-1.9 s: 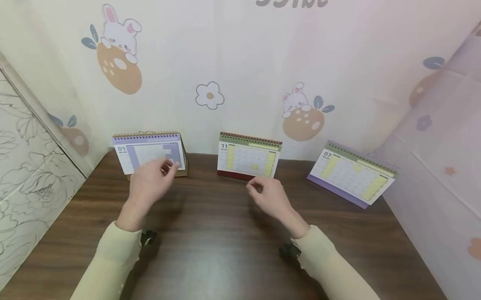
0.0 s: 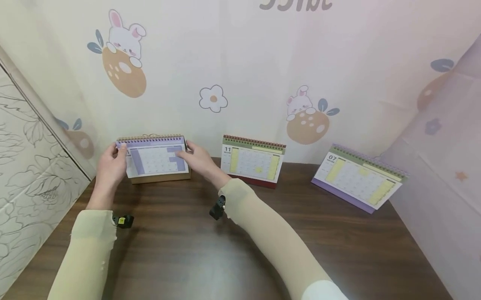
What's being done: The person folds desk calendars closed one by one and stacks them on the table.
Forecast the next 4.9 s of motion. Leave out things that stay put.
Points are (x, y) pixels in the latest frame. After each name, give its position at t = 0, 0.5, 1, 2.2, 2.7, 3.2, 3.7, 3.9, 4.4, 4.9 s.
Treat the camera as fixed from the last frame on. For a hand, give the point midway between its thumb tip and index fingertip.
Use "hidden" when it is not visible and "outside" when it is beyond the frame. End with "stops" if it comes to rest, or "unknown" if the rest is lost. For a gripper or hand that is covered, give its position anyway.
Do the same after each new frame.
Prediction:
left hand: (124, 141) (120, 143) (119, 146) (117, 146) (115, 142) (115, 143) (115, 145) (115, 146) (112, 147) (110, 148)

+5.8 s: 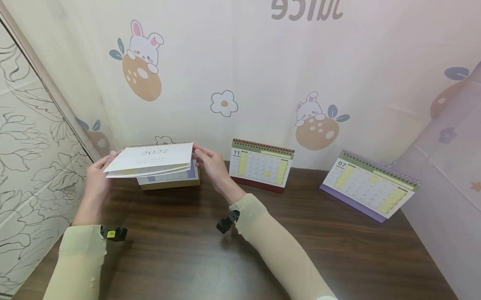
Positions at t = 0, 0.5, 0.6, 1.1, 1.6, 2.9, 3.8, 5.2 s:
desk calendar with tan base and white 2027 cover: (159, 166) (161, 168) (162, 168) (164, 167) (165, 166) (163, 168) (178, 179) (253, 206)
left hand: (123, 151) (130, 159) (131, 160) (134, 160) (133, 158) (136, 153) (149, 163) (228, 189)
right hand: (200, 147) (199, 154) (199, 155) (201, 160) (202, 159) (198, 159) (217, 174) (299, 202)

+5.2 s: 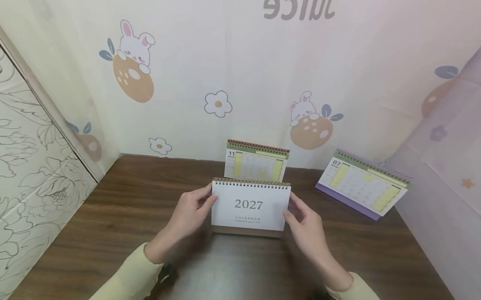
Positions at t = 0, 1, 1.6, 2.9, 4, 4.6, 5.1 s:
desk calendar with tan base and white 2027 cover: (249, 208) (249, 214) (249, 213) (250, 213) (249, 227) (248, 236) (249, 240)
left hand: (223, 191) (219, 204) (218, 214) (219, 213) (224, 207) (224, 214) (223, 218)
right hand: (295, 202) (297, 207) (292, 222) (295, 217) (290, 214) (286, 223) (287, 227)

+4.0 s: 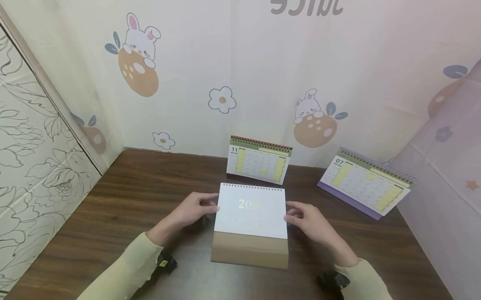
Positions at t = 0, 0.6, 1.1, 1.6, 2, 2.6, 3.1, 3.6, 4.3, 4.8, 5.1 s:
desk calendar with tan base and white 2027 cover: (251, 223) (249, 232) (250, 236) stops
left hand: (226, 203) (226, 210) (225, 214) (223, 211) (224, 215) (236, 239) (235, 257) (235, 258) (236, 249) (222, 235) (224, 234)
right hand: (292, 211) (288, 220) (288, 224) (290, 216) (285, 223) (278, 243) (276, 255) (275, 257) (278, 245) (290, 234) (288, 231)

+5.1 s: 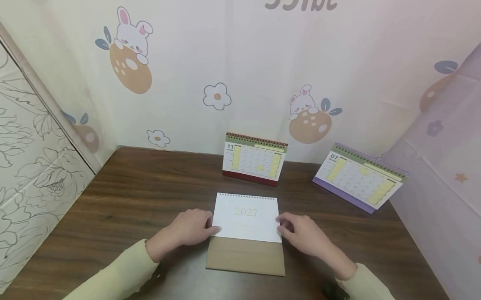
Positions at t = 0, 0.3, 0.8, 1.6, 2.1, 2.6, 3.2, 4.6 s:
desk calendar with tan base and white 2027 cover: (246, 232) (246, 233) (246, 233) (246, 233) (240, 230) (223, 225) (196, 220) (150, 216)
left hand: (220, 231) (221, 231) (221, 232) (220, 233) (212, 232) (195, 226) (167, 222) (121, 216)
right hand: (285, 226) (285, 228) (286, 237) (286, 239) (280, 235) (262, 230) (233, 225) (185, 226)

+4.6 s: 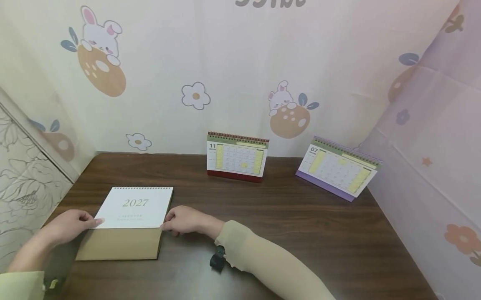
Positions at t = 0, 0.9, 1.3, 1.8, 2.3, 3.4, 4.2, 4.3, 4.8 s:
left hand: (102, 224) (146, 193) (187, 187) (206, 166) (212, 145) (218, 148) (220, 151) (220, 150) (218, 147)
right hand: (169, 228) (201, 198) (230, 184) (263, 169) (282, 154) (276, 154) (277, 156) (277, 156) (281, 152)

